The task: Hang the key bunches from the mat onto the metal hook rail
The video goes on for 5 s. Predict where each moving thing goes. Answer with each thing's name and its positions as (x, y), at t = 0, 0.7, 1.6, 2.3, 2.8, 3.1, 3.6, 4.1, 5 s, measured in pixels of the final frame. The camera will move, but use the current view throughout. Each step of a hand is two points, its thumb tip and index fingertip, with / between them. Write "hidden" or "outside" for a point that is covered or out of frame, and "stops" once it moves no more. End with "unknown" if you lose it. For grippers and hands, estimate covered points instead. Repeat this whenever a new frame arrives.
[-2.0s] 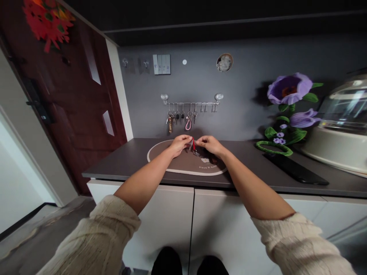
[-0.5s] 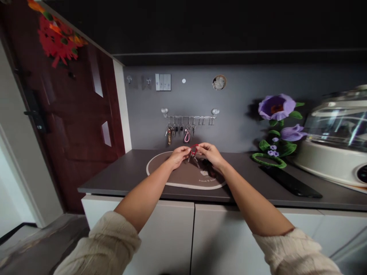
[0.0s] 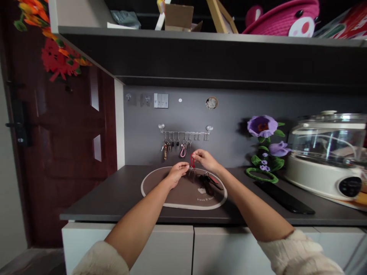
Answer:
key bunch with red strap: (193, 167) (195, 149) stops
left hand: (190, 166)/(189, 165) (187, 165)/(186, 168) (188, 166)/(186, 170) (188, 168)/(186, 170) (189, 172)/(189, 172) (192, 174)/(192, 174) (194, 176)/(194, 176) (194, 174)/(193, 173) (196, 166)/(194, 167)
right hand: (192, 155)/(193, 157) (196, 139)/(194, 140) (196, 138)/(195, 139) (199, 138)/(197, 138) (200, 161)/(199, 161) (202, 171)/(200, 171) (200, 175)/(198, 175) (198, 172)/(197, 173) (199, 167)/(198, 168)

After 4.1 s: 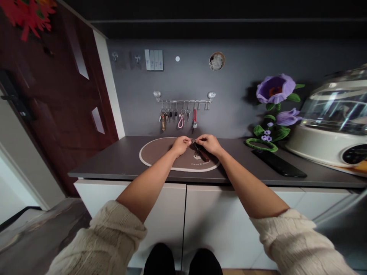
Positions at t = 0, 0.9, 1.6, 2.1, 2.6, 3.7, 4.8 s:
black keys with brown strap: (201, 151) (198, 147) (197, 144) (197, 133) (202, 120) (200, 121) (199, 120)
left hand: (192, 142)/(192, 142) (194, 134)/(193, 136) (193, 132)/(193, 134) (192, 129)/(191, 131) (191, 131)/(190, 134) (191, 132)/(190, 135) (192, 135)/(191, 136)
right hand: (196, 141)/(196, 142) (197, 135)/(197, 136) (198, 135)/(197, 136) (203, 127)/(203, 127) (205, 113)/(206, 112) (201, 115)/(201, 114) (204, 121)/(204, 118)

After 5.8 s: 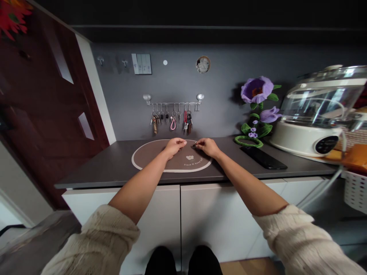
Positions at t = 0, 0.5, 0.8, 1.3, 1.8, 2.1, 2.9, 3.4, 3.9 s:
silver key bunch with ring: (197, 147) (195, 148) (195, 147) (195, 147) (194, 145) (193, 144) (190, 143) (189, 142) (194, 137)
right hand: (196, 147)/(196, 146) (196, 148)/(193, 148) (195, 148)/(194, 149) (194, 144)/(195, 147) (194, 138)/(195, 140) (194, 135)/(195, 139) (194, 138)/(194, 138) (192, 139)/(192, 139) (195, 128)/(197, 130)

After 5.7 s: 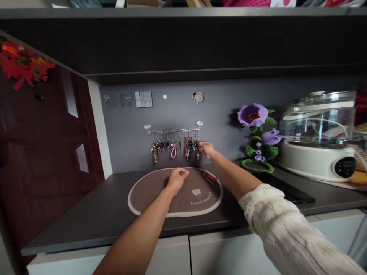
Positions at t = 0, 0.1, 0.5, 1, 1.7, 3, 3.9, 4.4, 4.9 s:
key bunch with red tag: (211, 178) (211, 178) (211, 178) (211, 178) (208, 178) (203, 158) (203, 140) (203, 142) (199, 144)
left hand: (188, 172)/(188, 174) (189, 172)/(188, 174) (190, 171)/(189, 173) (192, 174)/(191, 174) (193, 176)/(192, 176) (193, 173)/(192, 174) (191, 172)/(190, 174) (192, 171)/(190, 174) (188, 168)/(185, 164)

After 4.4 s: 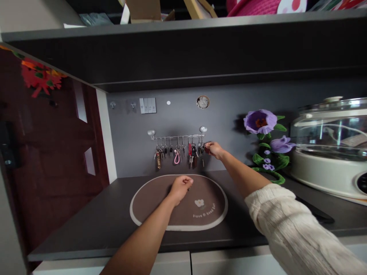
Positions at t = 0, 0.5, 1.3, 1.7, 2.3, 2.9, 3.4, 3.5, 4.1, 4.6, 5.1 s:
key bunch with red strap: (190, 153) (190, 153) (190, 153) (190, 153) (190, 153) (191, 153) (193, 149) (193, 148) (193, 153) (194, 195) (194, 195)
black keys with brown strap: (194, 154) (194, 154) (194, 154) (194, 154) (194, 150) (195, 149) (197, 143) (197, 142) (197, 151) (200, 186) hidden
silver key bunch with ring: (201, 151) (201, 151) (201, 151) (201, 151) (199, 149) (200, 147) (200, 141) (200, 140) (199, 149) (201, 180) hidden
key bunch with red tag: (207, 149) (202, 152) (202, 152) (202, 152) (203, 147) (202, 146) (203, 141) (203, 141) hidden hidden hidden
key bunch with wooden charm: (158, 158) (158, 158) (158, 158) (158, 158) (162, 155) (172, 157) (167, 143) (167, 143) (167, 165) (160, 195) hidden
black-headed key: (166, 151) (166, 151) (166, 151) (166, 151) (165, 151) (163, 149) (158, 135) (158, 134) (163, 154) (162, 180) hidden
black-headed key: (171, 150) (171, 150) (171, 150) (171, 150) (170, 152) (168, 149) (163, 136) (163, 136) (169, 160) (165, 188) (165, 189)
left hand: (195, 179)/(193, 182) (191, 177)/(188, 172) (172, 205)/(155, 173) (165, 182)/(149, 167) (170, 150)/(159, 148) (171, 146)/(160, 147) (167, 134)/(158, 132) (168, 135)/(159, 132) (173, 154)/(164, 150) (169, 183)/(162, 177) (168, 184)/(162, 178)
right hand: (204, 147)/(207, 148) (203, 156)/(202, 153) (191, 199)/(198, 168) (193, 182)/(202, 159) (191, 150)/(208, 143) (192, 150)/(204, 143) (194, 142)/(203, 140) (194, 141)/(204, 138) (193, 147)/(194, 144) (198, 186)/(202, 182) unknown

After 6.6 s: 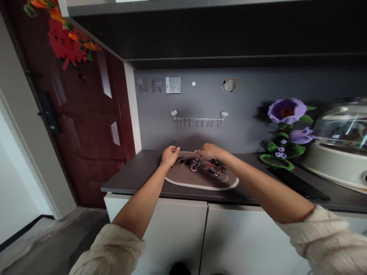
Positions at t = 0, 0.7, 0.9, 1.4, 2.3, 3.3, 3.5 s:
left hand: (179, 147)/(178, 149) (177, 140)/(176, 157) (177, 139)/(176, 156) (176, 144)/(176, 145) (176, 155)/(176, 156) (179, 151)/(180, 152) (180, 151)/(181, 151)
right hand: (194, 153)/(201, 157) (219, 139)/(219, 156) (217, 139)/(217, 155) (188, 144)/(187, 145) unknown

